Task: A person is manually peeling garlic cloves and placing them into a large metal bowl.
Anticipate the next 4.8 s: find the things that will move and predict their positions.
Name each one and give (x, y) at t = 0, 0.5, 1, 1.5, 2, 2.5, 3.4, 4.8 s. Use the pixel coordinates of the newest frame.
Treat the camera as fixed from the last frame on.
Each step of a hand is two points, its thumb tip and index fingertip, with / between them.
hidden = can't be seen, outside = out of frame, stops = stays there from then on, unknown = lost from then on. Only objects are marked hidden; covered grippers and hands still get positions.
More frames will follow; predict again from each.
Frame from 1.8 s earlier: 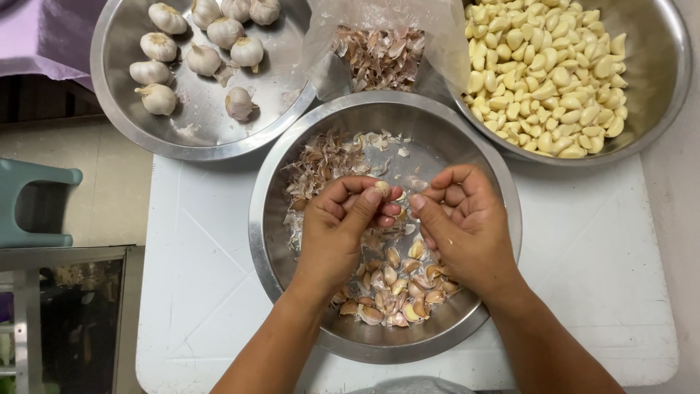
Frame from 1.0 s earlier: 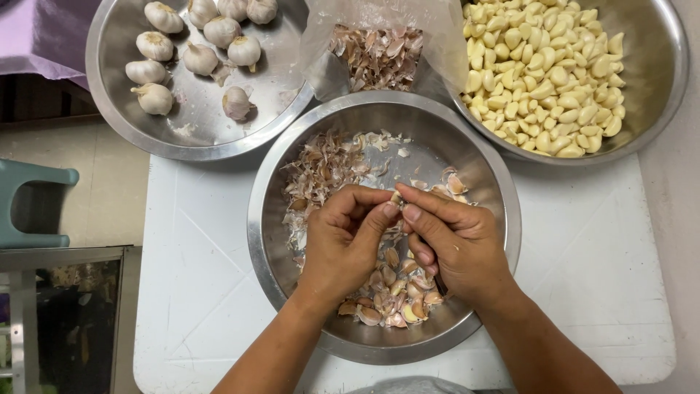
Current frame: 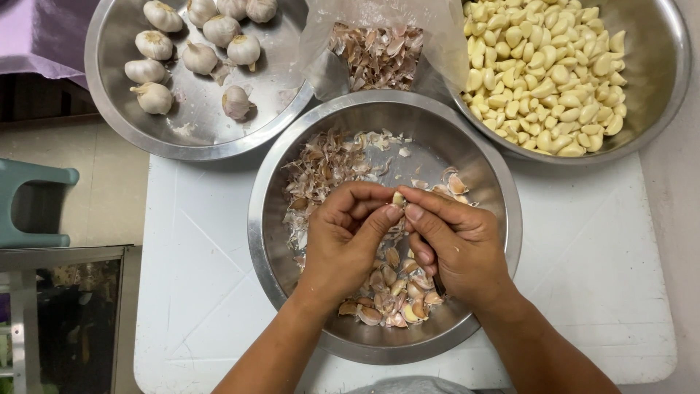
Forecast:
garlic clove: (398, 199) (379, 190) (391, 200) (386, 194) (393, 198) (394, 197) (397, 208) hidden
left hand: (394, 209)/(392, 189) (380, 196)/(378, 180) (391, 205)/(386, 188) (383, 201)/(375, 189) (394, 205)/(383, 192) (392, 204)/(391, 189) (392, 209)/(391, 187) (402, 159)/(414, 151)
right hand: (413, 210)/(404, 187) (421, 205)/(418, 173) (410, 211)/(402, 183) (410, 214)/(402, 182) (412, 211)/(402, 185) (422, 207)/(404, 188) (420, 211)/(408, 187) (450, 240)/(435, 219)

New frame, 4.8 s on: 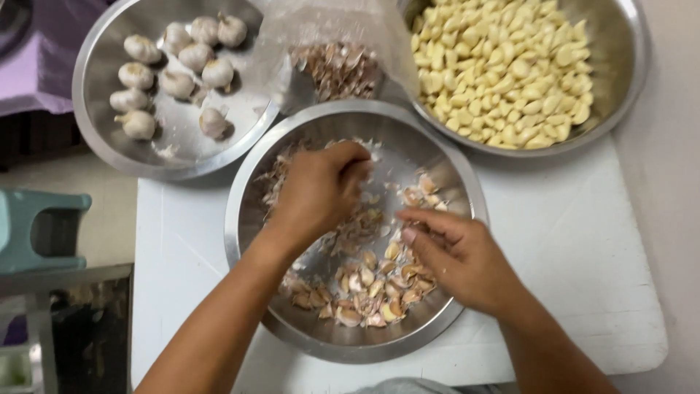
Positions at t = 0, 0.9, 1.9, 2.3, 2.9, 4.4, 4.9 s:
small dark-handled knife: hidden (400, 219) (370, 236) (378, 247) (376, 252) (380, 242) (374, 240)
garlic clove: hidden hidden (343, 204) (346, 208) (345, 213) (328, 204) (328, 200)
left hand: (364, 166)/(375, 158) (361, 246)/(369, 232) (342, 212)/(345, 198) (343, 218)/(343, 202) (341, 217)/(338, 209) (327, 212)/(328, 198) (322, 207)/(326, 185)
right hand: (413, 242)/(399, 222) (401, 217)/(385, 206) (366, 221)/(353, 197) (365, 218)/(356, 199) (361, 222)/(352, 199) (371, 210)/(359, 188) (370, 215)/(377, 187)

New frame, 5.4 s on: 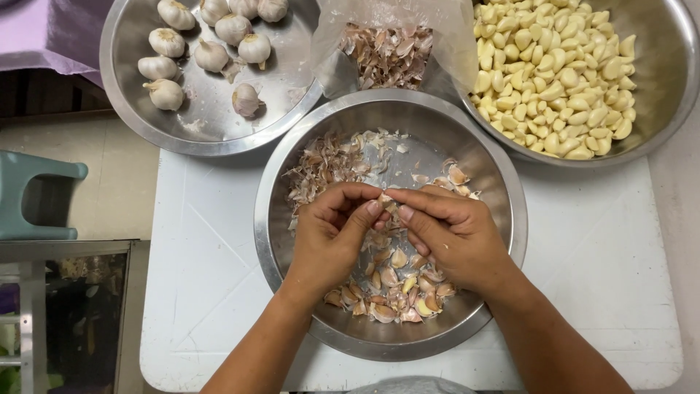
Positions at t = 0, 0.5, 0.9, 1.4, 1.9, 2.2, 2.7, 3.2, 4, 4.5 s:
small dark-handled knife: (413, 232) (422, 235) hidden hidden hidden (401, 226) (409, 246) (414, 253) (421, 234) (410, 241)
garlic clove: (385, 200) hidden hidden hidden hidden (382, 208) (378, 209) (383, 212) (372, 208) (375, 211)
left hand: (375, 204)/(378, 193) (376, 208)/(382, 183) (343, 226)/(363, 184) (349, 240)/(346, 232) (357, 246)/(366, 234) (386, 224)/(385, 200) (381, 217)/(379, 200) (385, 220)/(383, 205) (370, 218)/(376, 198) (377, 217)/(374, 206)
right hand: (405, 209)/(391, 185) (413, 203)/(404, 185) (415, 212)/(400, 197) (419, 216)/(403, 202) (411, 229)/(409, 208) (406, 231)/(390, 207) (401, 229)/(390, 200) (401, 232)/(390, 204) (417, 214)/(411, 187) (403, 230)/(388, 203)

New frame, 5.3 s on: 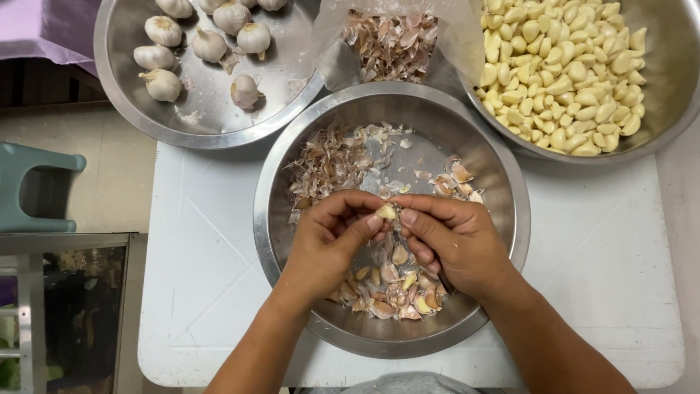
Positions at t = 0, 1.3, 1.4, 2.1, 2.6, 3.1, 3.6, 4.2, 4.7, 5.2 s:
small dark-handled knife: (422, 250) (402, 237) (403, 237) hidden hidden hidden (424, 240) stops
left hand: (378, 216)/(383, 203) (376, 219)/(373, 201) (377, 218)/(374, 200) (380, 223)/(376, 194) (387, 223)/(366, 180) (373, 213)/(357, 189) (369, 212)/(360, 190) stops
right hand: (410, 220)/(396, 202) (395, 229)/(383, 203) (397, 229)/(384, 206) (416, 208)/(409, 187) (406, 227)/(393, 198) (403, 227)/(388, 193) (416, 222)/(403, 196) (401, 230)/(385, 208) (416, 222)/(402, 202) (404, 235)/(392, 208)

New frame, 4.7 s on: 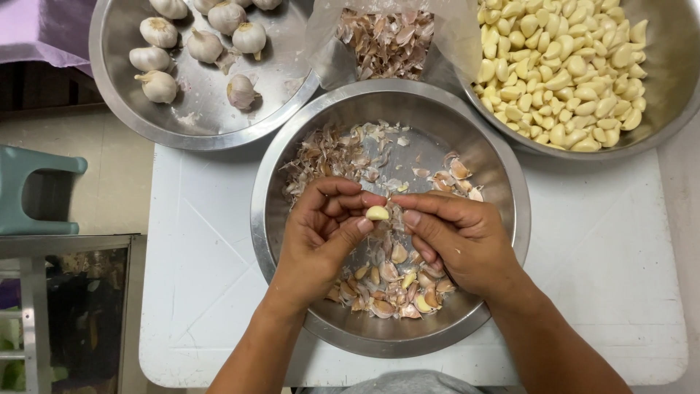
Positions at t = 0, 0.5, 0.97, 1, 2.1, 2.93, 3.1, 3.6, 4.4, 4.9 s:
small dark-handled knife: (422, 241) (421, 244) (420, 247) (422, 245) (469, 256) (440, 211) (442, 211) (410, 230) (416, 249) (415, 251)
left hand: (370, 221)/(355, 189) (371, 219)/(358, 194) (376, 229)/(348, 182) (376, 229)/(348, 182) (504, 113)/(537, 87) (398, 253)/(406, 247) (391, 247)/(404, 233) (381, 210)/(377, 196) (380, 213)/(377, 208) (375, 215)/(385, 214)
right hand: (414, 220)/(399, 201) (402, 234)/(389, 207) (408, 225)/(394, 205) (410, 223)/(396, 202) (449, 213)/(429, 195) (436, 201)/(438, 183) (437, 200)/(426, 193) (407, 221)/(393, 200) stops

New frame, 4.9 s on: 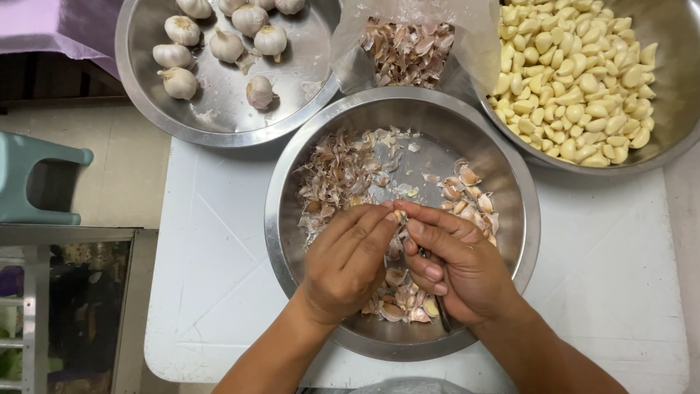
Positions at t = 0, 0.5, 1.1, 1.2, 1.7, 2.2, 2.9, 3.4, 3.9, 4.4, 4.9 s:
small dark-handled knife: (425, 256) (429, 249) (424, 245) (423, 244) (418, 241) (426, 254) (437, 235) (434, 237) (432, 238) (436, 249) (438, 246)
garlic clove: (399, 216) (391, 205) (379, 200) (382, 201) (387, 204) (392, 209) (376, 197) (385, 198) (398, 205) (397, 208) (389, 213)
left hand: (392, 218)/(402, 218) (389, 211)/(387, 201) (373, 204)/(374, 189) (376, 206)/(377, 189) (393, 219)/(386, 190) (397, 221)/(391, 199) (373, 200)/(380, 183) (380, 203)/(380, 188) (389, 207)/(399, 198) (389, 206)/(398, 198) (383, 215)/(386, 203)
right hand: (419, 228)/(401, 204) (421, 216)/(408, 206) (419, 216)/(426, 195) (422, 213)/(414, 201) (408, 219)/(399, 199) (409, 223)/(400, 200) (433, 198)/(424, 180) (425, 212)/(425, 183) (418, 218)/(404, 198) (420, 223)/(404, 206) (420, 214)/(409, 192)

